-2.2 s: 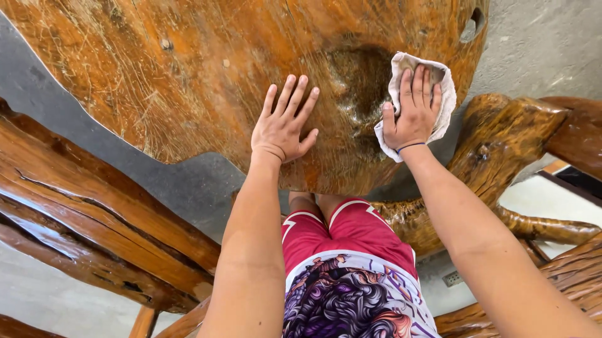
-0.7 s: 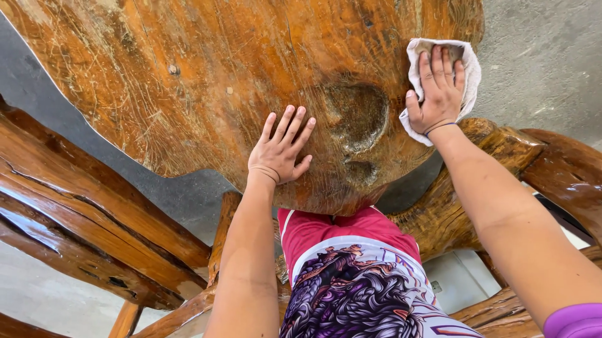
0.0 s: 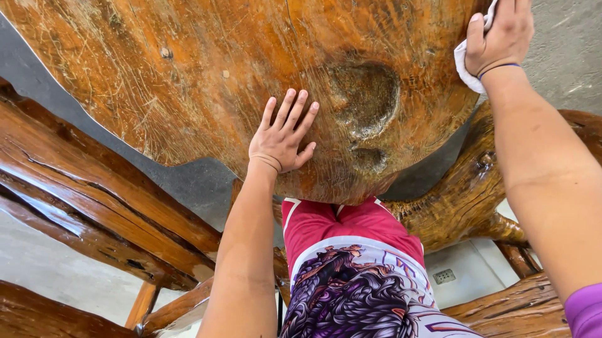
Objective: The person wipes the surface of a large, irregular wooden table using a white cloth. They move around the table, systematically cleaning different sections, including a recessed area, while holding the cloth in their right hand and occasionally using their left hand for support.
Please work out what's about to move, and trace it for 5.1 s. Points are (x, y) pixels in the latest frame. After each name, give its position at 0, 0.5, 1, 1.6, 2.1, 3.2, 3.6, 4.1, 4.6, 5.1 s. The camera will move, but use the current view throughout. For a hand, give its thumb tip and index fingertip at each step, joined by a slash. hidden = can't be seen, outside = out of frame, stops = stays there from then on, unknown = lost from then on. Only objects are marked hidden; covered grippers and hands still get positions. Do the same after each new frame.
white cloth: (473, 54) (463, 87) (455, 109) (388, 183) (341, 168) (416, 142) (386, 119) (395, 116) (402, 118) (375, 144)

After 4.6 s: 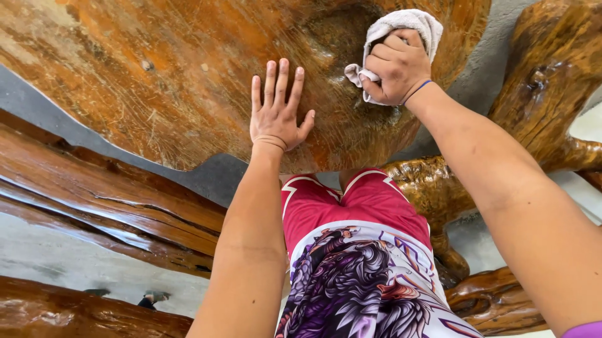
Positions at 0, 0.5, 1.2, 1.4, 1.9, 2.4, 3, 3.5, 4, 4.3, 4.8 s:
white cloth: (397, 49) (371, 86) (349, 153) (357, 148) (356, 149) (338, 146) (343, 143) (357, 127) (370, 111) (371, 110) (377, 105)
left hand: (314, 112)/(301, 69) (315, 112)/(302, 69) (317, 115)/(304, 74) (299, 132)/(301, 87) (284, 142)/(294, 99) (283, 141)/(292, 98) stops
right hand: (359, 74)/(370, 66) (339, 92)/(350, 88) (336, 152)/(355, 133) (328, 145)/(354, 120) (324, 149)/(346, 122) (315, 173)/(306, 144) (326, 172)/(307, 148) (337, 153)/(321, 126) (346, 138)/(331, 107) (346, 137)/(332, 104) (350, 131)/(341, 96)

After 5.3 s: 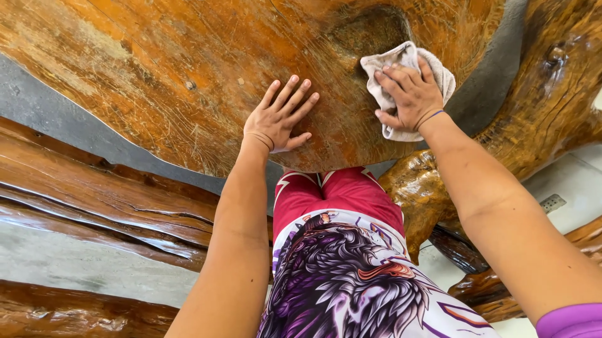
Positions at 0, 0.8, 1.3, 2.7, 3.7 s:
white cloth: (408, 88) (393, 103) (353, 136) (337, 136) (347, 94)
left hand: (313, 136)/(317, 94) (312, 139)/(318, 96) (306, 138)/(313, 98) (240, 125)/(257, 95) (241, 125)/(257, 92)
right hand: (377, 114)/(377, 72) (365, 102)/(375, 75) (329, 130)/(355, 109) (312, 132)/(334, 104) (321, 95)/(342, 64)

